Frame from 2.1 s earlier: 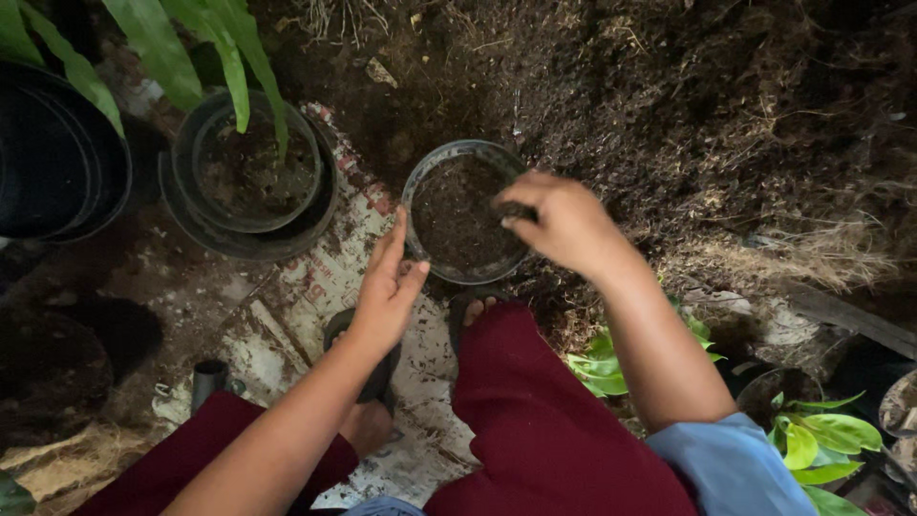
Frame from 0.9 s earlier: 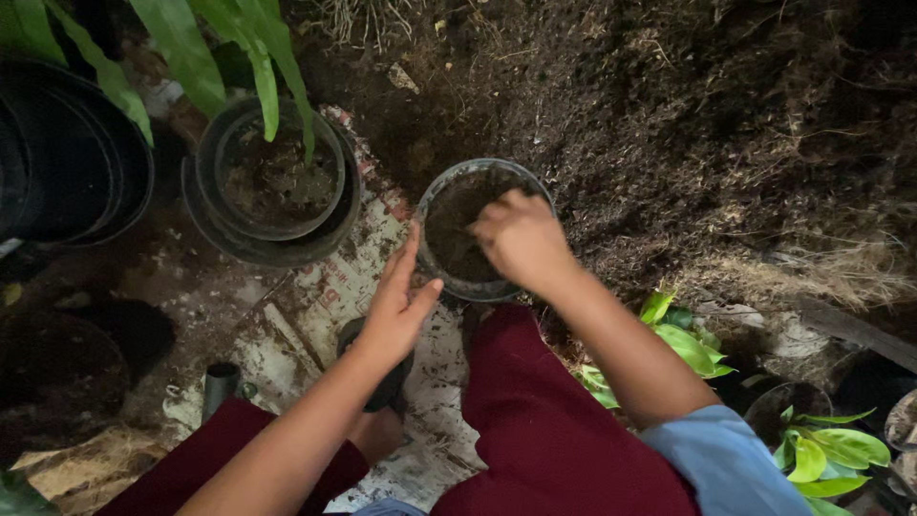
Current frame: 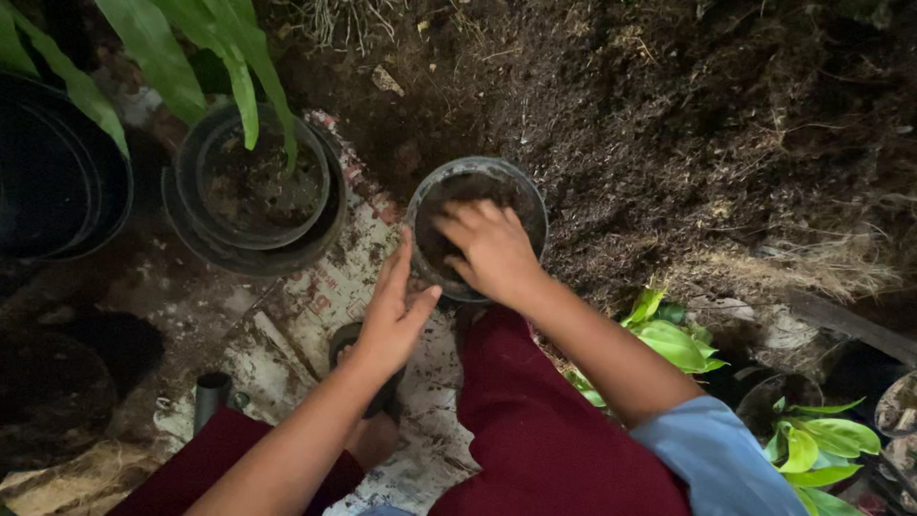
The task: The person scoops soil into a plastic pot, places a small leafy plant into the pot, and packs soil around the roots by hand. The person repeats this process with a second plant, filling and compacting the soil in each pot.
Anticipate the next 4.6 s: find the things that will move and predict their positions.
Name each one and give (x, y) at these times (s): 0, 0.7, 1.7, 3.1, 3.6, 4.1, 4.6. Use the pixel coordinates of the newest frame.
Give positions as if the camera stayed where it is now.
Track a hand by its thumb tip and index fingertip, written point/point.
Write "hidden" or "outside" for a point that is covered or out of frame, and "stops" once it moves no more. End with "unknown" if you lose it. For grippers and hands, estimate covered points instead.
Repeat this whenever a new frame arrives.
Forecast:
left hand: (438, 291)/(406, 229) (424, 295)/(396, 239) (412, 307)/(393, 260) (419, 300)/(397, 254) (417, 303)/(398, 253) (416, 303)/(395, 256) (414, 299)/(396, 247)
right hand: (454, 261)/(439, 213) (625, 101)/(628, 78) (596, 168)/(607, 142) (504, 127)/(519, 54) (510, 215)/(511, 176) (572, 200)/(569, 167) (459, 271)/(449, 211)

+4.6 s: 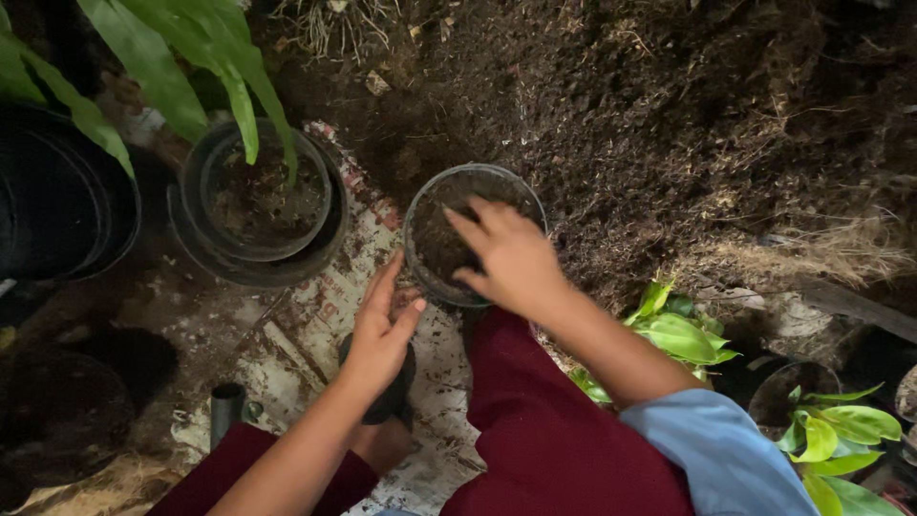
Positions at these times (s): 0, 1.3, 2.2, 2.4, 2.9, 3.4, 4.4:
small leafy plant with root ball: (665, 333) (665, 333) (665, 333) (665, 333) (665, 333) (665, 333) (647, 319)
left hand: (420, 303)/(400, 252) (430, 307)/(405, 260) (447, 321)/(421, 272) (448, 320)/(421, 273) (444, 316)/(420, 270) (425, 317)/(404, 275) (435, 428)/(438, 370)
right hand: (463, 274)/(450, 214) (624, 187)/(627, 153) (486, 281)/(466, 263) (501, 251)/(481, 236) (484, 277)/(468, 260) (611, 279)/(639, 267) (611, 306)/(609, 314)

